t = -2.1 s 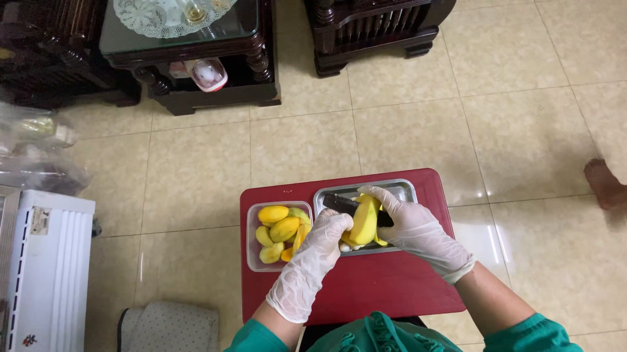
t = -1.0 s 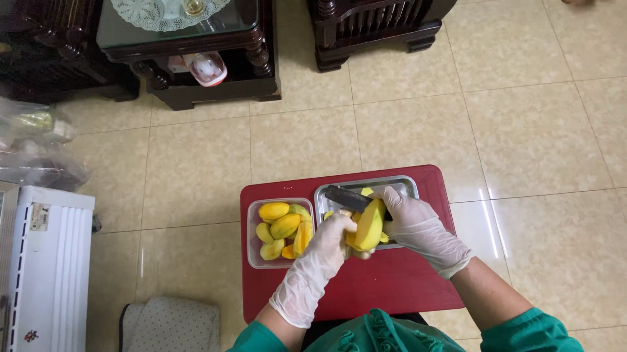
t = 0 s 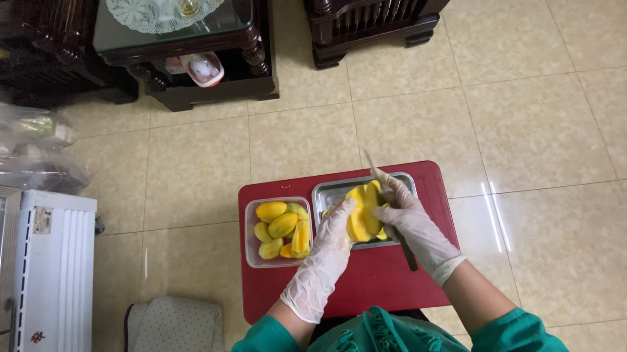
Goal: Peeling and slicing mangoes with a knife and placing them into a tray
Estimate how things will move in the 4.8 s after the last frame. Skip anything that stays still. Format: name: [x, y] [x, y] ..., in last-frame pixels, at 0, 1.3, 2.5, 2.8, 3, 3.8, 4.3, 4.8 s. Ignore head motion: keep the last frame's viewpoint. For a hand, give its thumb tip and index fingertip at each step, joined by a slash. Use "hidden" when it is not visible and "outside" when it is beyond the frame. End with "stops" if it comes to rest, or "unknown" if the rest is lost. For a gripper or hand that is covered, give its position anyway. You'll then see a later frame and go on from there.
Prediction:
dark kitchen knife: [390, 210] [390, 212] [415, 246] [426, 267] [422, 268] [406, 247] [396, 234] [395, 250]
partly sliced peeled mango: [359, 216] [271, 236] [298, 243] stops
large peeled yellow mango: [282, 225] [282, 225] [286, 222] [285, 223] [285, 224] [286, 219] [340, 191] [358, 203]
thin yellow mango slice: [373, 205] [378, 215] [391, 218] [391, 218] [391, 218] [391, 218] hidden hidden
left hand: [356, 191]/[356, 190] [275, 239]/[265, 232] [283, 237]/[282, 212] [286, 234]/[282, 212] [291, 239]/[280, 216] [289, 213]/[279, 197] [320, 175]/[339, 175] [343, 176]/[355, 185]
right hand: [373, 209]/[376, 173] [378, 215]/[384, 198] [404, 245]/[416, 223] [417, 266]/[424, 242] [412, 270]/[418, 247] [399, 239]/[401, 216] [403, 232]/[389, 206] [398, 255]/[379, 210]

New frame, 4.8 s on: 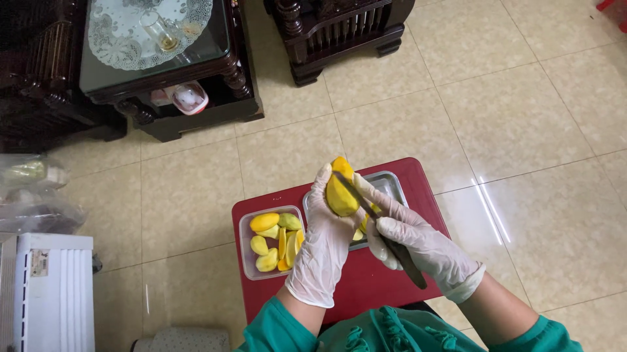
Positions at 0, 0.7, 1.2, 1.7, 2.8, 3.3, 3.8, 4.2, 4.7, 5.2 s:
dark kitchen knife: [374, 217] [367, 223] [369, 240] [379, 245] [362, 216] [361, 217] [357, 215] [353, 213] [348, 209] [346, 203]
left hand: [325, 165]/[337, 173] [328, 172]/[354, 177] [331, 170]/[356, 170] [321, 160]/[345, 155] [332, 164]/[348, 168] [335, 166]/[342, 169] [334, 159]/[338, 163] [337, 162]/[344, 165] [336, 166]/[347, 167] [331, 161]/[339, 159]
right hand: [377, 221]/[357, 185] [376, 247]/[364, 190] [379, 259]/[366, 196] [388, 266]/[374, 208] [369, 244]/[364, 185] [353, 232]/[349, 173] [350, 231]/[349, 171] [352, 233]/[352, 171] [353, 228]/[347, 171] [344, 221]/[339, 165]

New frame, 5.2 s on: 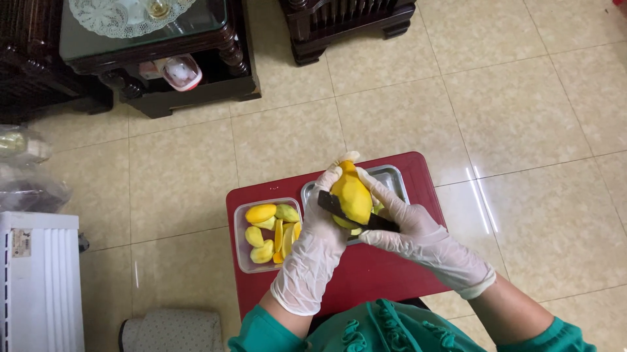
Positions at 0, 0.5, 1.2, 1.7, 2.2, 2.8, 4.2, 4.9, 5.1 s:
dark kitchen knife: [358, 215] [360, 210] [370, 210] [378, 197] [381, 198] [387, 204] [409, 214] [375, 209] [354, 209]
large peeled yellow mango: [351, 196] [356, 202] [357, 206] [364, 213] [369, 219] [370, 222] [366, 221] [300, 232] [295, 238]
thick mango cheek slice: hidden hidden hidden hidden hidden hidden [390, 206] [369, 215] [366, 205]
left hand: [342, 165]/[350, 162] [345, 171]/[354, 162] [345, 181]/[359, 167] [355, 178]/[371, 173] [374, 191]/[395, 183] [364, 213]/[378, 198] [374, 203]/[368, 188] [288, 215]/[301, 210] [281, 222]/[294, 220]
right hand: [355, 236]/[351, 171] [358, 242]/[358, 181] [373, 233]/[373, 183] [381, 230]/[373, 183] [399, 226]/[380, 180] [391, 232]/[385, 182] [391, 218]/[390, 179] [367, 225]/[368, 194] [353, 228]/[354, 200]

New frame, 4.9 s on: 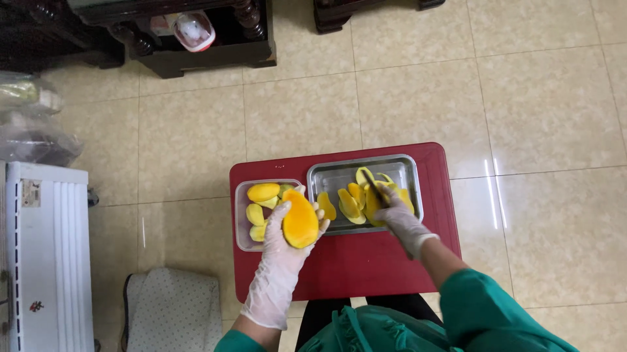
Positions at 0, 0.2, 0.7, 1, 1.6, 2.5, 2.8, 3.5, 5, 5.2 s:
dark kitchen knife: [382, 200] [360, 196] [399, 195] [371, 229] [366, 216] [364, 208] [356, 204] [366, 201] [369, 194] [365, 190]
large peeled yellow mango: [300, 219] [294, 224] [315, 199] [329, 180] [335, 171] [342, 172] [350, 180] [354, 195] [358, 208] [362, 212]
left hand: [289, 200]/[303, 196] [281, 206]/[295, 205] [296, 176]/[314, 168] [309, 151]/[334, 148] [321, 142]/[341, 136] [328, 142]/[337, 127] [338, 150]/[355, 143] [343, 157]/[374, 157] [359, 213]/[373, 194] [368, 216]/[381, 199]
right hand: [371, 217]/[377, 183] [357, 216]/[361, 186] [393, 182]/[390, 153] [370, 254]/[369, 190] [365, 236]/[366, 176] [360, 229]/[363, 161] [349, 226]/[354, 155] [376, 231]/[371, 168] [388, 225]/[376, 163] [390, 224]/[374, 158]

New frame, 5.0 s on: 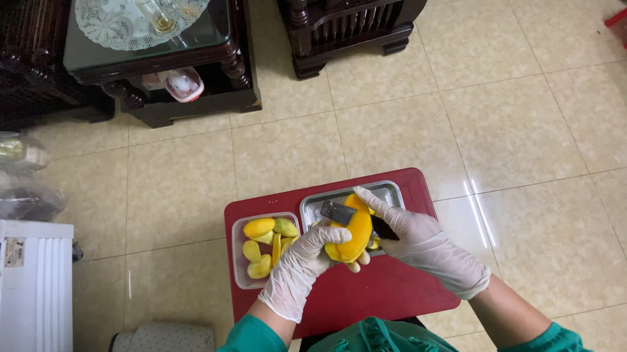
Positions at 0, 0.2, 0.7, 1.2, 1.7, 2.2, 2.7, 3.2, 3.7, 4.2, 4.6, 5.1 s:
dark kitchen knife: [359, 219] [354, 216] [362, 212] [401, 220] [394, 212] [365, 216] [386, 252] [353, 242] [346, 234] [352, 239] [353, 231] [355, 224]
large peeled yellow mango: [350, 233] [353, 236] [357, 236] [348, 222] [322, 224] [314, 227] [324, 206] [327, 200] [336, 204] [349, 218] [358, 227] [356, 223]
orange mango slice: hidden hidden hidden [364, 220] [381, 214] [357, 227] [359, 231] [359, 231] hidden hidden hidden hidden
left hand: [351, 238]/[362, 219] [359, 239]/[370, 223] [358, 241]/[378, 218] [366, 234]/[360, 195] [321, 214]/[321, 206] [298, 203]/[301, 199] [309, 186]/[307, 177] [307, 178]/[312, 172] [315, 182]/[322, 175] [333, 186]/[345, 185] [342, 189]/[354, 192] [337, 185]/[355, 191]
right hand: [379, 246]/[361, 191] [380, 245]/[358, 186] [384, 227]/[359, 194] [378, 208]/[380, 172] [381, 214]/[383, 188] [354, 225]/[353, 202] [373, 253]/[364, 198] [361, 263]/[352, 210] [350, 250]/[349, 196] [347, 257]/[343, 195] [351, 255]/[345, 192] [347, 245]/[350, 183]

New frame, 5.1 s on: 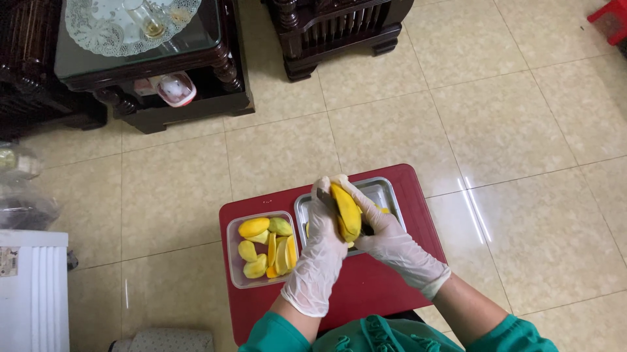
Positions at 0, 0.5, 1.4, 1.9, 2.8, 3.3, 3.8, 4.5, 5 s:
dark kitchen knife: [345, 213] [339, 209] [331, 208] [335, 208] [341, 204] [337, 214] [344, 212] [371, 256] [352, 228]
large peeled yellow mango: [346, 212] [348, 212] [342, 218] [348, 223] [346, 228] [344, 234] [351, 237] [341, 254] [307, 252]
left hand: [326, 176]/[344, 181] [363, 219]/[338, 175] [358, 218]/[343, 184] [357, 214]/[354, 190] [343, 221]/[350, 195] [362, 235]/[362, 214] [365, 244]/[364, 223] [347, 225]/[339, 219] [293, 236]/[296, 236]
right hand: [338, 234]/[338, 174] [350, 239]/[347, 178] [331, 233]/[332, 179] [330, 239]/[325, 178] [333, 234]/[329, 175] [363, 240]/[346, 197] [362, 234]/[351, 203] [346, 253]/[344, 218] [342, 232]/[344, 208]

